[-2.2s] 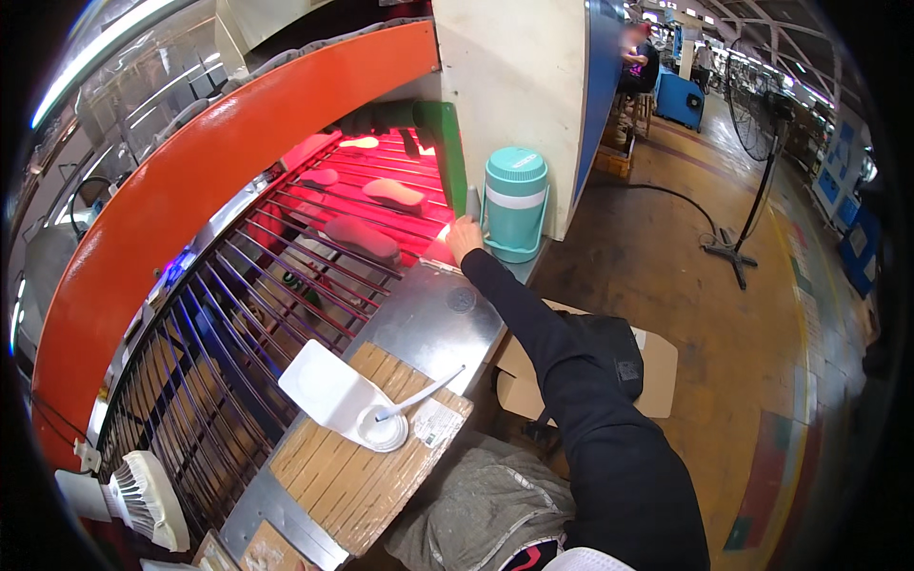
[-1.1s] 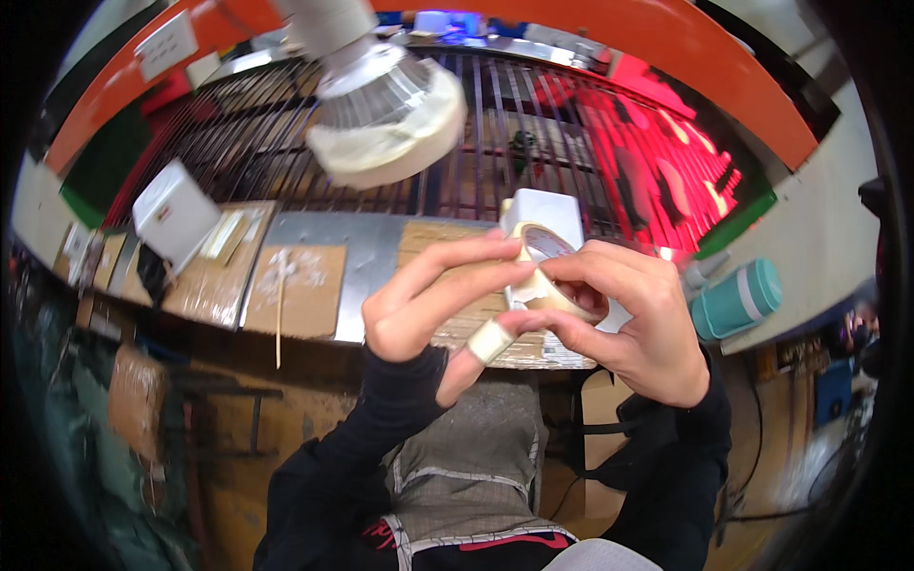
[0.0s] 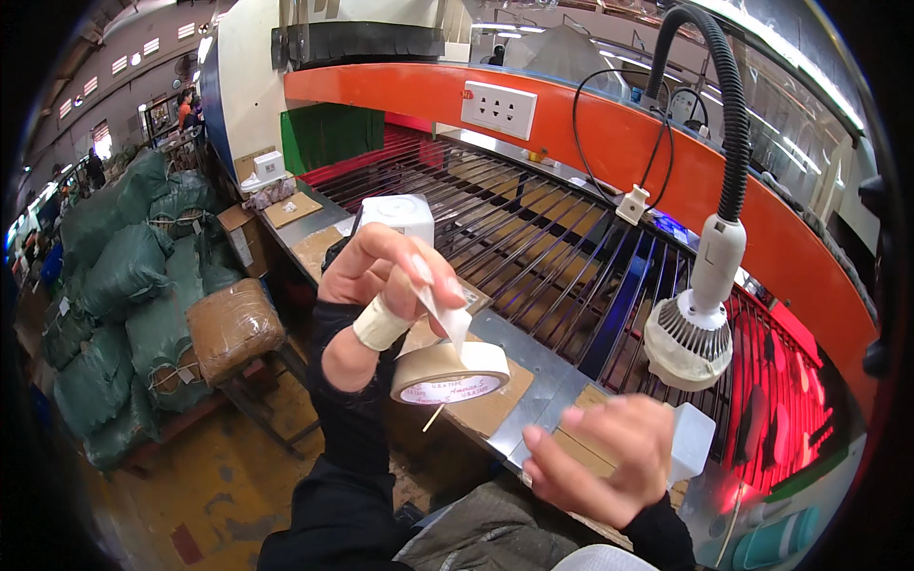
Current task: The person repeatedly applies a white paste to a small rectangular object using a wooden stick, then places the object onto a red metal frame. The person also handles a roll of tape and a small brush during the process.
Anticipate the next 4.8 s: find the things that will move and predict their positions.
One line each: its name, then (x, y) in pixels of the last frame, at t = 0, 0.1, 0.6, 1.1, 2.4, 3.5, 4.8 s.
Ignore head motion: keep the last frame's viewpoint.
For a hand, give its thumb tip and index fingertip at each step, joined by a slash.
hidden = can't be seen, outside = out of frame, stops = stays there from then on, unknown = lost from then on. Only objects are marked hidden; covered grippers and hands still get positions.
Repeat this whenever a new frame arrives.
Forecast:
roll of masking tape: (450, 374) (436, 371) (492, 301) (519, 309) (515, 516) (576, 464) (591, 422)
left hand: (387, 316)/(405, 262) (383, 320)/(400, 256) (343, 210)/(404, 162) (340, 226)/(450, 212) (489, 444)/(512, 420) (488, 424)/(496, 413) (488, 414)/(519, 396)
right hand: (532, 446)/(536, 436) (496, 414)/(525, 340) (507, 341)/(522, 310) (542, 341)/(561, 305) (502, 521)/(513, 496) (551, 471)/(566, 452) (557, 413)/(569, 411)

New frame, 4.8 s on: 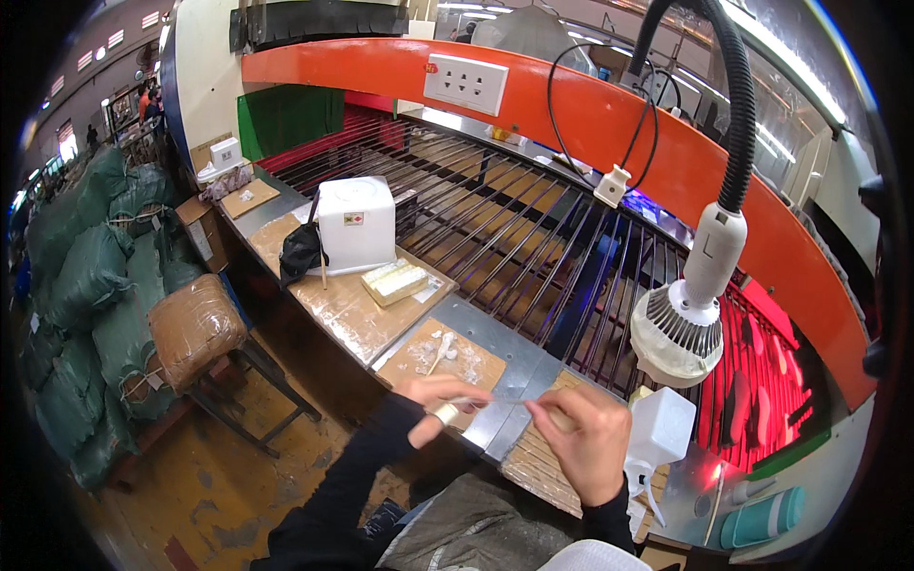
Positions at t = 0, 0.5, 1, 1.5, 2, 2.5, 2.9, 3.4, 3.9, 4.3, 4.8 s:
roll of masking tape: (571, 417) (548, 273) (532, 170) (529, 113) (520, 108) (510, 124) (509, 143) (519, 142) (516, 134) (514, 124) (519, 120)
left hand: (462, 413)/(493, 392) (418, 200)/(428, 199) (432, 97)/(436, 98) (450, 88)/(428, 87) (454, 84)/(430, 92) (410, 111)/(399, 117) (498, 198)/(453, 128) (470, 152)/(450, 124) (432, 128)/(436, 125) (446, 109)/(446, 109) (463, 98)/(456, 99)
right hand: (535, 409)/(548, 406) (513, 248)/(530, 252) (503, 144)/(524, 136) (510, 99)/(522, 87) (500, 102)/(515, 88) (498, 118)/(517, 110) (492, 134)/(509, 125) (492, 136)/(509, 123) (496, 128)/(511, 117) (495, 116)/(506, 110) (495, 114)/(504, 108)

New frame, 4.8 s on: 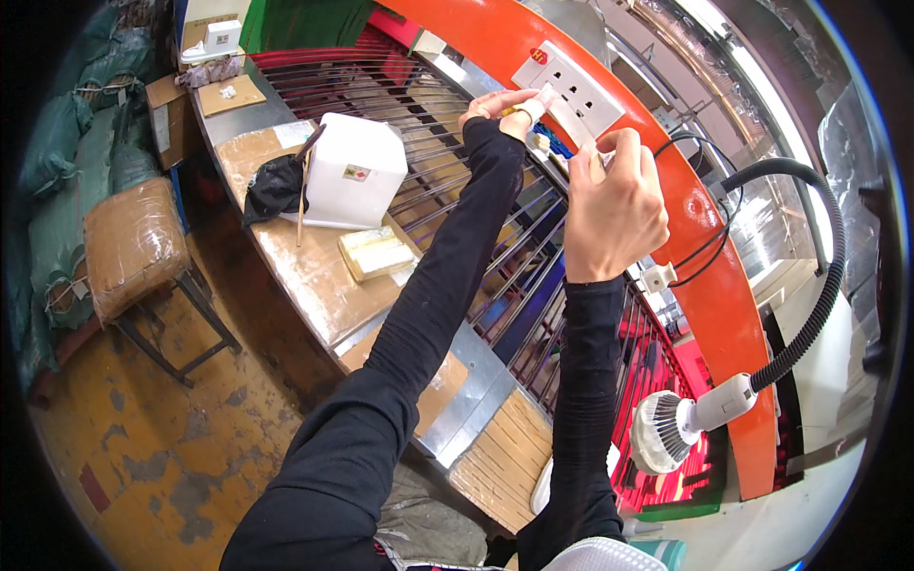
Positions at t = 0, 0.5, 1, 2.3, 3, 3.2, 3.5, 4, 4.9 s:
roll of masking tape: (601, 163) (604, 157) (601, 152) (603, 176) (552, 421) (555, 456) (573, 497) (587, 527) (567, 536)
left hand: (545, 99)/(533, 94) (551, 93)/(540, 97) (552, 91)/(526, 96) (578, 181)/(582, 169) (522, 424)/(530, 350) (527, 441)/(535, 416) (543, 484)/(550, 469) (551, 520)/(568, 517) (543, 529)/(554, 526)
right hand: (591, 152)/(608, 156) (593, 144)/(610, 149) (595, 140)/(610, 140) (601, 167)/(624, 162) (525, 461)/(554, 441) (533, 495)/(565, 476) (562, 513)/(585, 502) (575, 535)/(586, 531) (556, 543)/(567, 541)

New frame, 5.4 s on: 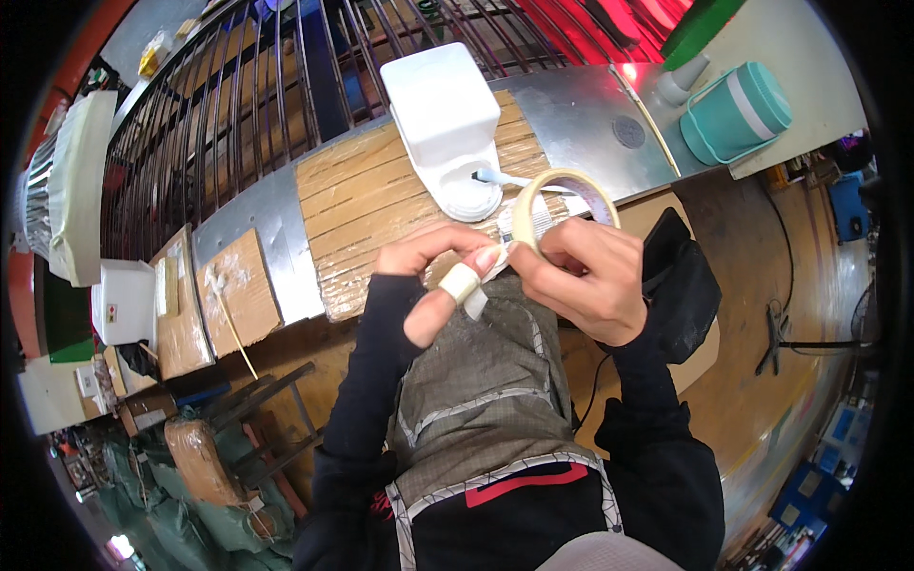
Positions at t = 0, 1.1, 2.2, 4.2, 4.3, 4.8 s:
roll of masking tape: (566, 217) (575, 131) stops
strip of masking tape: (486, 278) (431, 238) (169, 526) hidden hidden hidden
left hand: (484, 261)/(489, 250) (414, 218)/(392, 186) (175, 489)/(163, 479) (38, 227)/(43, 221) (38, 211)/(44, 208) (37, 203)/(43, 199)
right hand: (531, 270)/(517, 255) (495, 239)/(498, 205) (183, 503)/(167, 455) unknown

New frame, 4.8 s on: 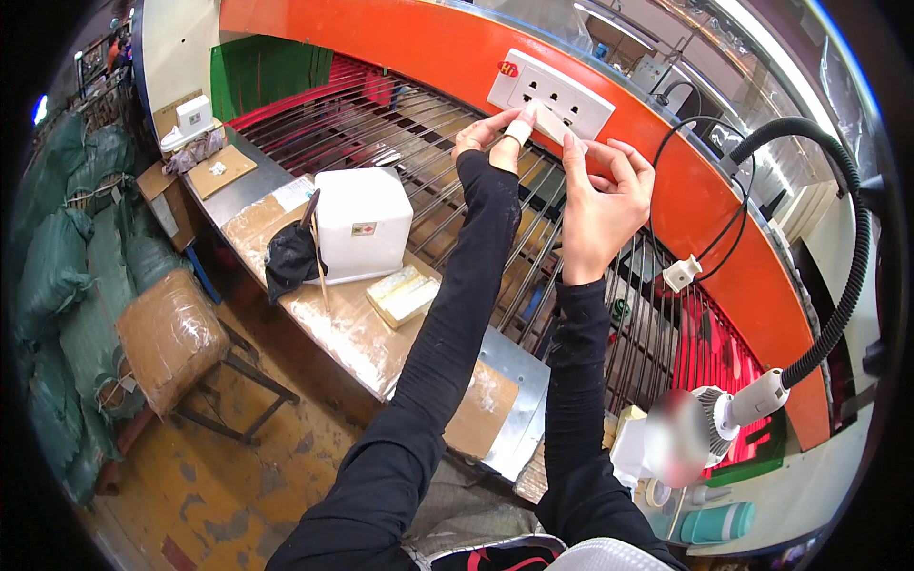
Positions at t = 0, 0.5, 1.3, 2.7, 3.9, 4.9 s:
thin wooden stick: hidden hidden hidden hidden (758, 523) (532, 209)
left hand: (529, 113)/(518, 114) (529, 110)/(514, 113) (476, 250)/(451, 243) outside/(612, 555) outside/(637, 569) (430, 458)/(421, 420)
right hand: (569, 139)/(583, 144) (571, 143)/(584, 144) (585, 146)/(596, 147) (709, 523)/(713, 525) (738, 525)/(739, 522) (557, 266)/(550, 255)

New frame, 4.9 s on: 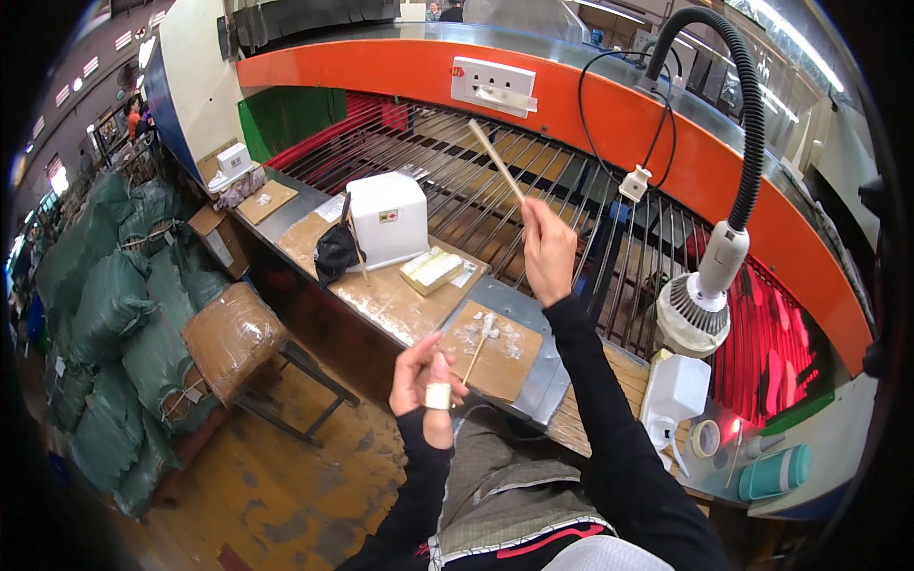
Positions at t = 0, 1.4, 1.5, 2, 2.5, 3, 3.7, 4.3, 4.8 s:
thin wooden stick: (500, 166) (533, 136) (534, 137) (535, 141) (533, 142) (521, 145) (507, 135) (522, 144) (493, 142)
left hand: (436, 357)/(431, 332) (403, 350)/(404, 333) (402, 350)/(403, 333) (399, 352)/(401, 336) (407, 350)/(409, 335) (407, 349)/(411, 335) (391, 353)/(397, 340) (396, 356)/(402, 343) unknown
right hand: (530, 205)/(526, 199) (553, 177)/(548, 174) (554, 179)/(548, 177) (552, 185)/(544, 181) (530, 185)/(520, 182) (508, 185)/(496, 189) (513, 176)/(504, 177) (525, 182)/(514, 186) (504, 182)/(494, 186)

